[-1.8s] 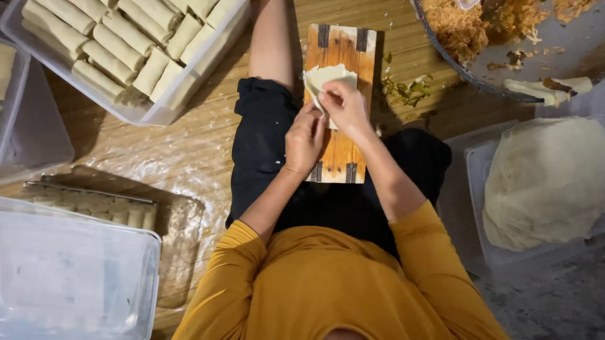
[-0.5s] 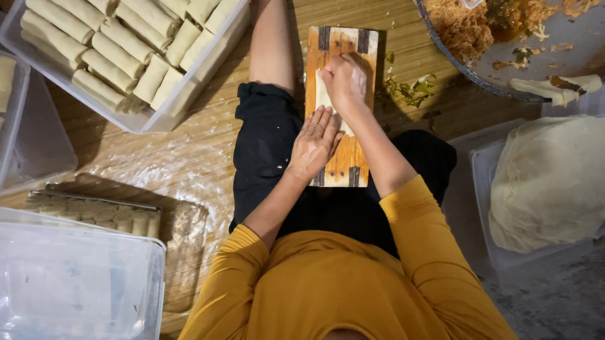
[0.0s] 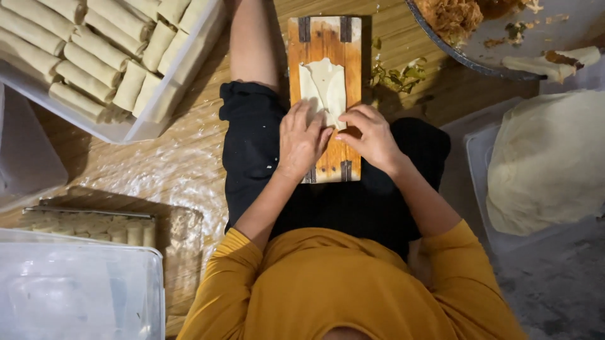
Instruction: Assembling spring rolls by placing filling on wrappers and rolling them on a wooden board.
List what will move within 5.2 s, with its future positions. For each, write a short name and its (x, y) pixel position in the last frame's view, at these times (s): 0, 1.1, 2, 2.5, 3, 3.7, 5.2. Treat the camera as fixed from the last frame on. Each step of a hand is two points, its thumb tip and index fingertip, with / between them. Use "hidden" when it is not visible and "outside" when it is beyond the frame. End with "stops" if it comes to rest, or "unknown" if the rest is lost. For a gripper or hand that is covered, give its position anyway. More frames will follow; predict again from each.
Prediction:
spring roll in pale wrapper: (323, 94) (324, 96) (317, 93) (316, 94) (316, 96) (327, 100) (328, 82)
left hand: (334, 127)/(322, 113) (330, 131)/(326, 119) (328, 129)/(326, 119) (327, 132)/(325, 123) (327, 133)/(327, 120) (322, 134)/(321, 123) (318, 101)/(316, 80)
right hand: (336, 136)/(338, 120) (337, 130)/(339, 128) (317, 86)/(322, 91) (313, 93)/(316, 92) (319, 92)/(323, 90) (339, 131)/(339, 124) (340, 97)/(340, 78)

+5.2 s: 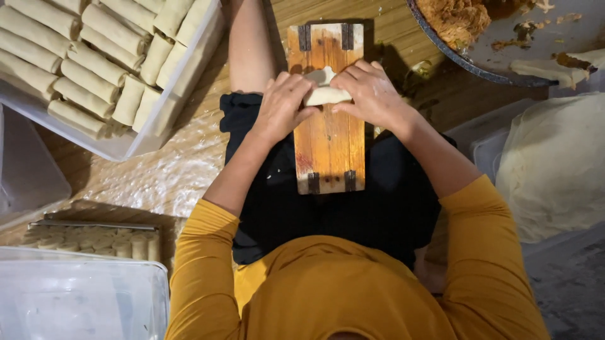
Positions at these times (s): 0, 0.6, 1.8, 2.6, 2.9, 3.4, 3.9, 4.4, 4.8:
spring roll in pale wrapper: (324, 92) (328, 70) (314, 94) (308, 134) (288, 150) (273, 146) (211, 95) outside hidden
left hand: (314, 111)/(311, 91) (323, 96)/(318, 61) (305, 103)/(311, 72) (291, 118)/(287, 98) (287, 141)/(284, 120) (275, 149)/(267, 140) (203, 95)/(197, 92) outside outside/(57, 2)
right hand: (337, 106)/(337, 87) (332, 91)/(338, 61) (312, 110)/(313, 82) (307, 134)/(310, 115) (289, 159)/(289, 139) (279, 149)/(279, 132) (264, 148)/(262, 128) (286, 144)/(281, 127) (331, 146)/(329, 136)

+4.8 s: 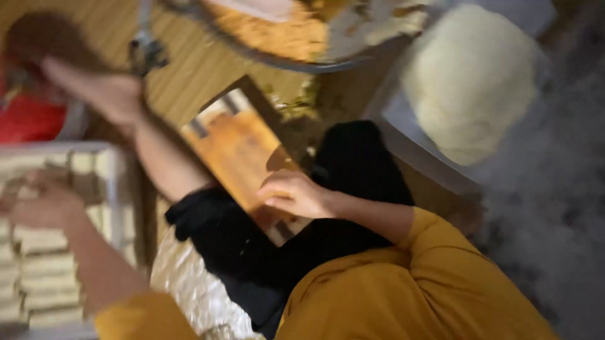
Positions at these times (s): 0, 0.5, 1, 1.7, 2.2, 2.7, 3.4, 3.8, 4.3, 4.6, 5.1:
thin round pastry wrapper: hidden hidden hidden (499, 107) (493, 108) (494, 122) (496, 142) (526, 197) (318, 190) (262, 188) (239, 221)
left hand: (29, 173)/(18, 184) (291, 176)/(289, 160) (442, 109)/(456, 91) (478, 82)/(486, 72) (473, 79)/(482, 67) (491, 104)/(494, 104) (483, 168)/(488, 161) (508, 184)/(507, 188) (294, 212)/(290, 202) (218, 181)/(232, 182) (216, 201)/(227, 206)
right hand: (270, 202)/(263, 195) (501, 78)/(501, 69) (494, 65)/(498, 61) (496, 64)/(501, 55) (499, 68)/(500, 63) (501, 87)/(518, 81) (509, 162)/(513, 155) (550, 217)/(570, 188) (345, 180)/(349, 178) (290, 158)/(290, 162) (258, 215)/(252, 202)

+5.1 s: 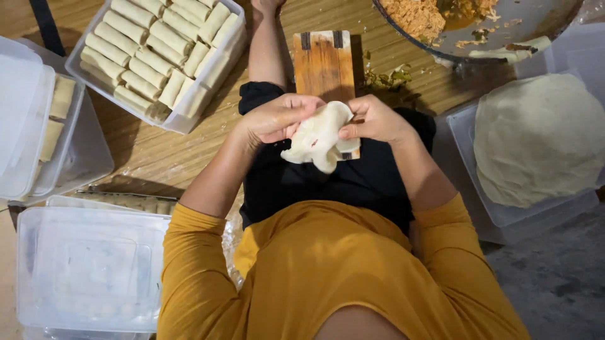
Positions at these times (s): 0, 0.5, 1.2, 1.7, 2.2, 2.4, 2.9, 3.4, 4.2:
thin round pastry wrapper: (320, 136) (333, 110) (330, 56) (322, 78) (321, 84) stops
left hand: (314, 104)/(318, 116) (316, 111)/(311, 80) (304, 51)/(312, 40) (306, 99)/(309, 90) (302, 116)/(304, 91) (281, 107)/(283, 101) (297, 104)/(294, 104) (293, 105)/(287, 102) (298, 101)/(291, 99)
right hand: (338, 139)/(336, 126) (360, 100)/(358, 88) (363, 46)/(357, 37) (351, 100)/(341, 92) (343, 126)/(339, 100) (359, 116)/(347, 99) (310, 96)/(303, 92) stops

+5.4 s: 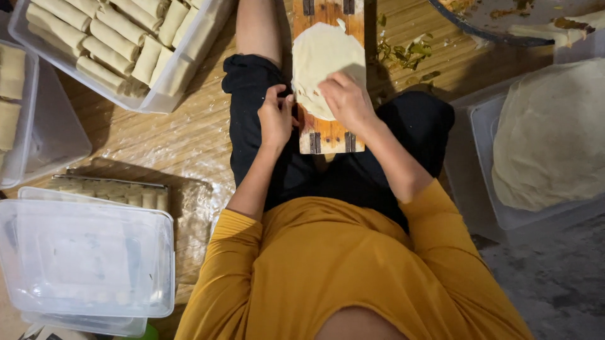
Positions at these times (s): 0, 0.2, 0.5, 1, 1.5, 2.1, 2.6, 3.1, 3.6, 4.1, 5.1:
thin round pastry wrapper: (328, 70) (329, 70) (330, 69) (336, 61) (339, 49) (328, 54) (325, 69) stops
pinch of shredded orange filling: hidden hidden hidden hidden outside (334, 80) (329, 98) (327, 98) (324, 95) (328, 102) (328, 101)
left hand: (288, 97)/(285, 90) (306, 113)/(306, 108) (309, 107)/(309, 105) (315, 116)/(318, 102) (317, 99)/(325, 80) (305, 93)/(305, 90) (325, 102)/(319, 99) (294, 102)/(295, 98) (323, 110)/(314, 115) (316, 107)/(316, 101) (327, 102)/(325, 102)
right hand: (323, 93)/(321, 90) (323, 123)/(328, 122) (321, 120)/(328, 118) outside outside (342, 83)/(334, 71) (334, 103)/(327, 93) (348, 100)/(341, 100) (337, 104)/(335, 97) (347, 102)/(342, 100) (333, 100)/(332, 98)

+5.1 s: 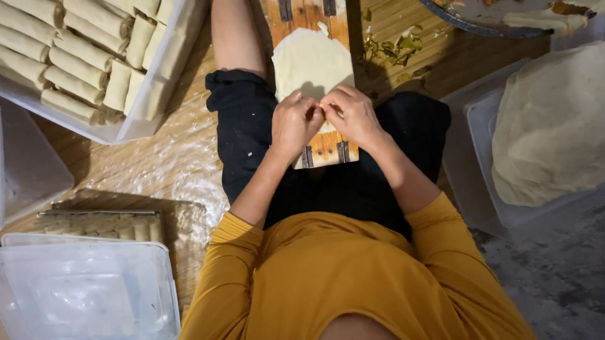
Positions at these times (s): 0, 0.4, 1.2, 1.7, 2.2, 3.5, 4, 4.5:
left hand: (319, 110)/(317, 110) (315, 107)/(315, 107) (315, 129)/(311, 90) (312, 125)/(304, 108) (316, 120)/(312, 108) (322, 127)/(315, 124) (315, 118)/(311, 115) (312, 92)/(307, 89)
right hand: (325, 106)/(324, 104) (330, 105)/(328, 106) (326, 127)/(321, 91) (324, 124)/(323, 102) (328, 109)/(325, 109) (331, 134)/(334, 117) (332, 109)/(331, 106) (332, 93)/(333, 82)

